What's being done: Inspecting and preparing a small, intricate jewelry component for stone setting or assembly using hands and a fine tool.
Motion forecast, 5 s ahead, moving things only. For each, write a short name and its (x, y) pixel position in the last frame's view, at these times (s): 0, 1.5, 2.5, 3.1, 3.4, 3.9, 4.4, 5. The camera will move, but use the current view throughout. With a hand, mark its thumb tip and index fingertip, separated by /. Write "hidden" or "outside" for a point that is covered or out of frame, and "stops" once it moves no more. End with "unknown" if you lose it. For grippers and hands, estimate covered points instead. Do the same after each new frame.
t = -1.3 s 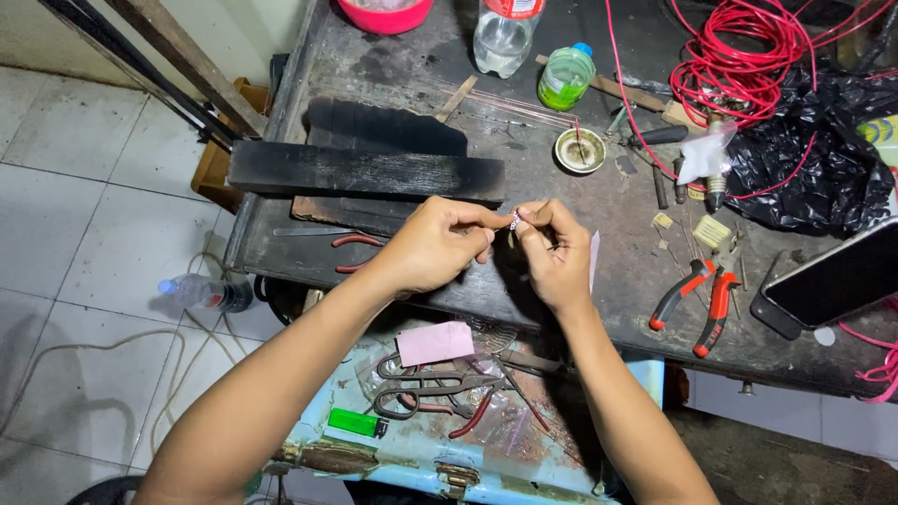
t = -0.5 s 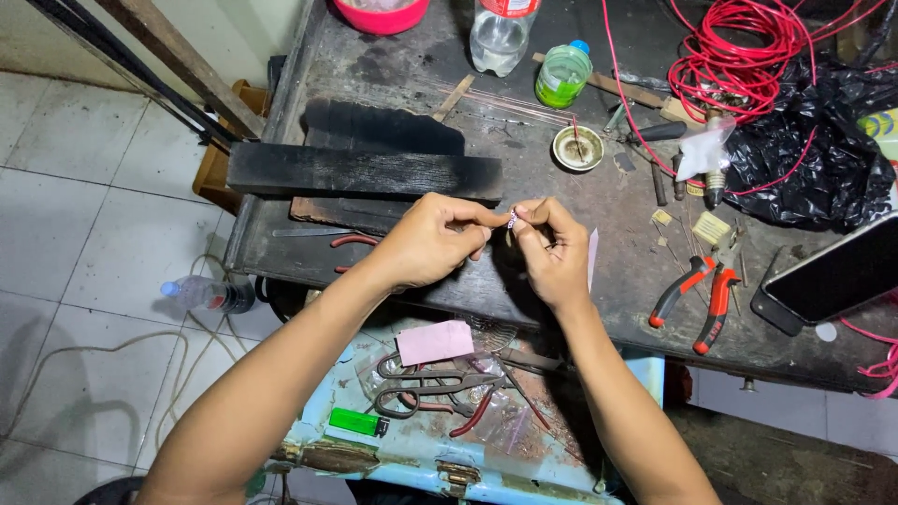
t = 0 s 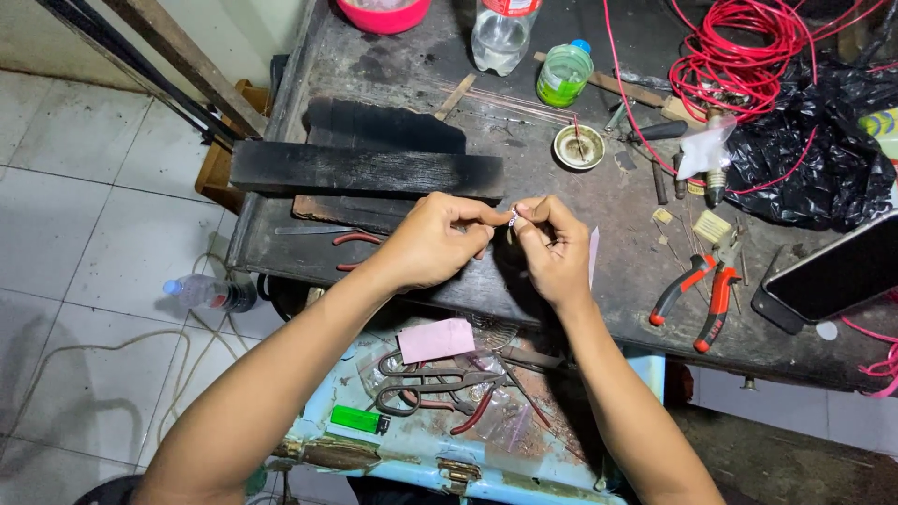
left hand: (485, 232)/(502, 224) (490, 230)/(504, 221) (487, 238)/(505, 225) (489, 238)/(505, 225) (490, 237)/(502, 224) (489, 235)/(501, 225) (489, 235)/(501, 226) (520, 239)/(518, 212)
right hand: (522, 218)/(527, 230) (521, 218)/(526, 232) (520, 220)/(526, 231) (515, 220)/(520, 232) (515, 220)/(521, 233) (515, 221)/(519, 233) (515, 222)/(519, 232) (536, 225)/(543, 217)

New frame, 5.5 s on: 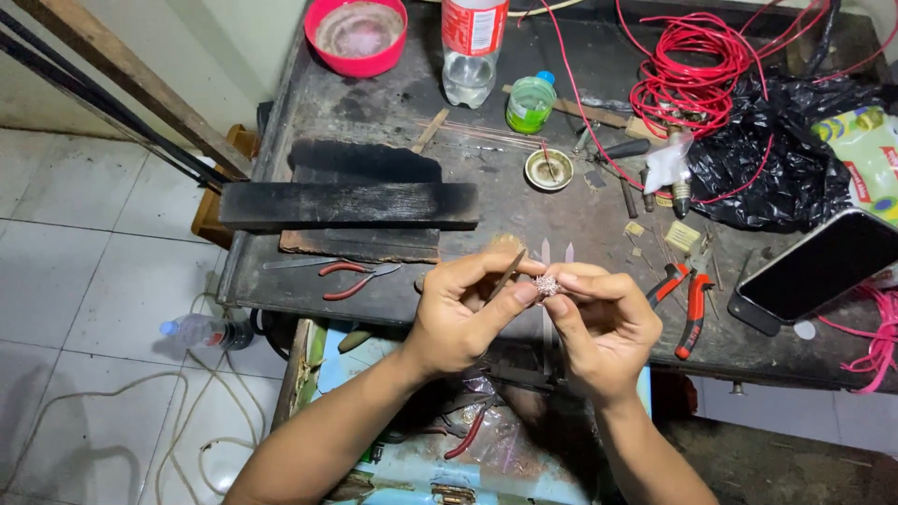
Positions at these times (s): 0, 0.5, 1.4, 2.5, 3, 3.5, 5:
small ornate metal jewelry piece: (547, 285) (559, 300) (557, 310) (492, 231) (489, 234) (502, 233) (505, 230)
thin metal needle file: (505, 276) (510, 288) (507, 298) (475, 228) (469, 235) (476, 241) (463, 256)
left hand: (534, 285)/(541, 267) (540, 310)/(543, 282) (550, 318)/(543, 297) (465, 231)/(488, 211) (464, 237)/(479, 222) (472, 258)/(484, 231) (488, 258)/(496, 238)
right hand: (546, 295)/(559, 279) (550, 315)/(566, 286) (545, 336)/(556, 291) (489, 239)/(500, 219) (478, 240)/(496, 227) (491, 236)/(502, 222) (509, 227)/(515, 232)

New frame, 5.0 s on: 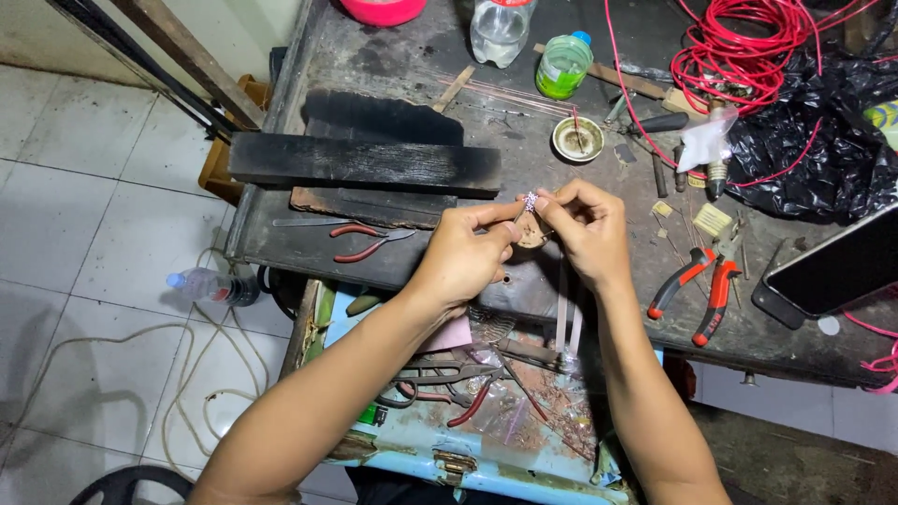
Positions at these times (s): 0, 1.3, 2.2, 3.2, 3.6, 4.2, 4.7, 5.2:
left hand: (511, 231)/(520, 210) (514, 225)/(522, 207) (515, 226)/(527, 207) (509, 224)/(523, 212) (497, 215)/(515, 201) stops

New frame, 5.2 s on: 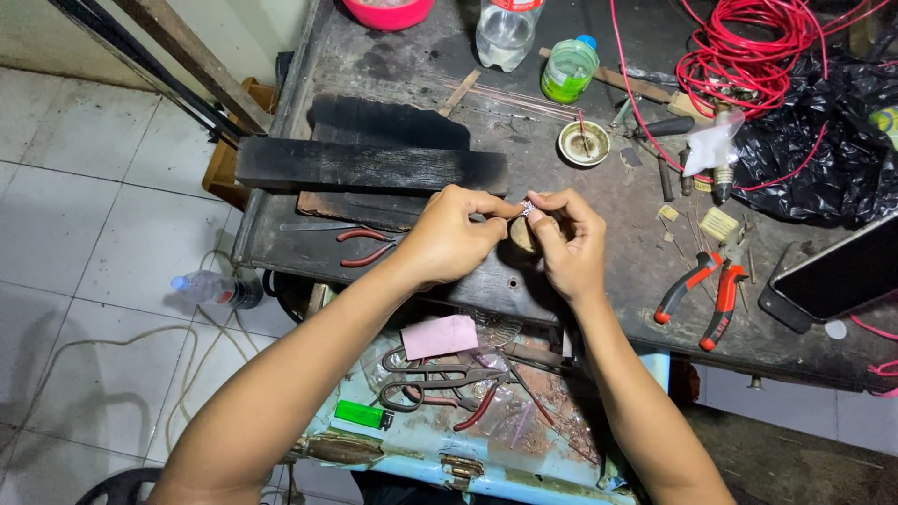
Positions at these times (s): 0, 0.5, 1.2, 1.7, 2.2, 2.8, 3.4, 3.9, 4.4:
small ornate metal jewelry piece: (528, 208) (527, 209) (528, 208) (528, 208) (556, 218) (579, 251) (563, 246) (538, 202) (533, 209)
thin metal needle file: (481, 217) (485, 220) (490, 223) (493, 223) (531, 217) (555, 232) (545, 225) (503, 213) (488, 234)
left hand: (500, 221)/(516, 209) (504, 223)/(518, 212) (503, 225)/(519, 217) (504, 225)/(522, 217) (544, 226)/(545, 208) (561, 256)/(575, 244) (554, 239)/(563, 227) (508, 231)/(516, 198) (512, 233)/(524, 211)
right hand: (533, 210)/(535, 204) (533, 213)/(534, 204) (534, 211)/(535, 202) (533, 212)/(533, 202) (557, 221)/(558, 201) (566, 271)/(594, 242) (546, 256)/(575, 231) (519, 202)/(546, 196) (549, 208)/(543, 194)

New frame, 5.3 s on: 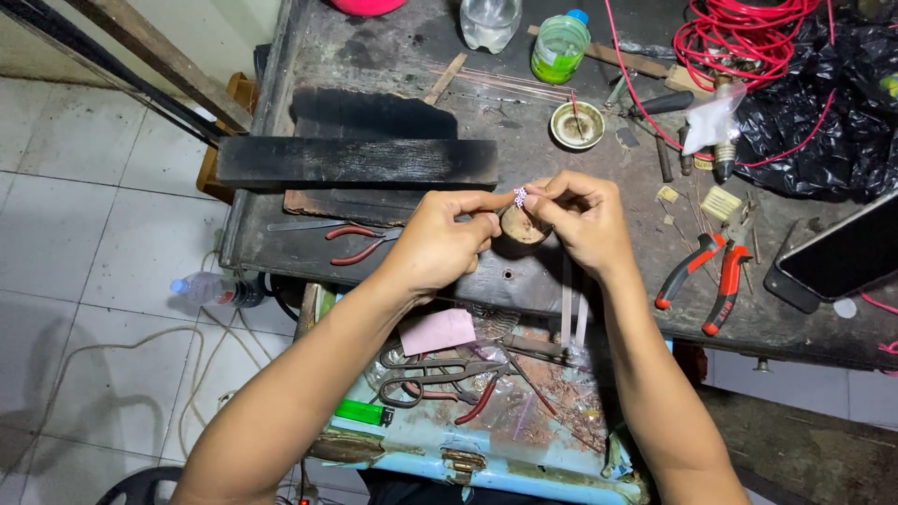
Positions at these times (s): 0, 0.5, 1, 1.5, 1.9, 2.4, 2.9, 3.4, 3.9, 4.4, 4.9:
small ornate metal jewelry piece: (519, 196) (520, 196) (520, 197) (522, 197) (521, 197) (520, 198) (591, 279) (590, 291) (591, 292) (585, 285) (585, 294)
thin metal needle file: (469, 216) (468, 212) (470, 212) (476, 218) (479, 221) (504, 241) (547, 277) (530, 291) (531, 279) (521, 280) (520, 280)
left hand: (491, 223)/(508, 199) (488, 218)/(504, 200) (493, 215)/(510, 195) (495, 216)/(513, 202) (497, 217)/(516, 204) (492, 218)/(510, 204) (587, 285)/(585, 261) (579, 301)/(577, 285) (584, 306)/(574, 294) (579, 296)/(578, 289) (577, 305)/(574, 307)
right hand: (526, 200)/(540, 208) (527, 198)/(541, 206) (527, 199)/(541, 207) (528, 200)/(540, 206) (528, 200)/(541, 205) (527, 203)/(537, 205) (592, 294)/(606, 275) (600, 306)/(605, 298) (602, 301)/(597, 281) (592, 294)/(596, 286) (589, 307)/(592, 312)

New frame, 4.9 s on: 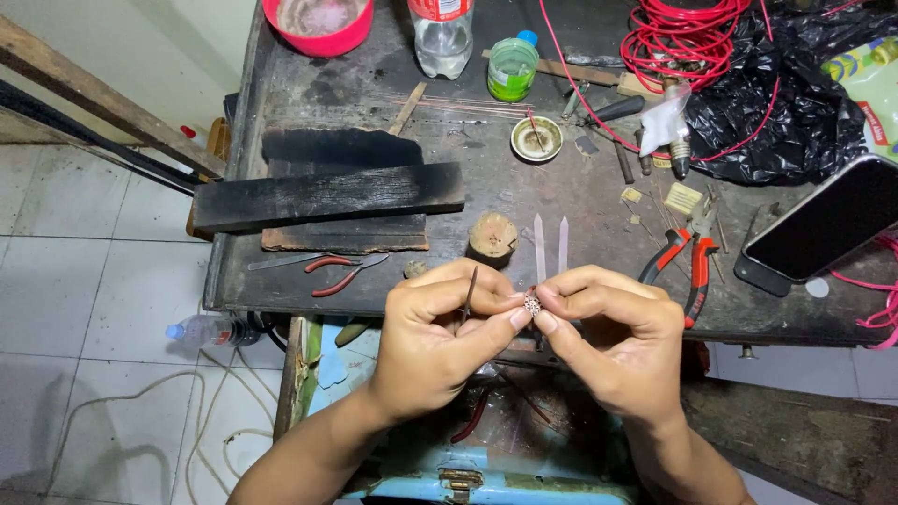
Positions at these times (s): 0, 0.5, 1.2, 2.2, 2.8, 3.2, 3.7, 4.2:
small ornate metal jewelry piece: (532, 303) (531, 307) (528, 300) (542, 295) (537, 289) (537, 290) (535, 289) (550, 291)
thin metal needle file: (469, 296) (468, 295) (457, 277) (366, 301) (367, 307) (369, 308) (369, 308) hidden
left hand: (523, 314)/(520, 317) (525, 319)/(516, 320) (515, 306)/(514, 304) (501, 317)/(520, 288) (504, 312)/(517, 284) (504, 313)/(520, 287) (499, 304)/(516, 284) (501, 324)/(533, 297)
right hand: (539, 315)/(543, 319) (534, 317)/(544, 325) (533, 310)/(529, 291) (534, 311)/(552, 275) (530, 303)/(544, 276) (530, 299)/(540, 277) (527, 298)/(539, 278) (544, 307)/(563, 281)

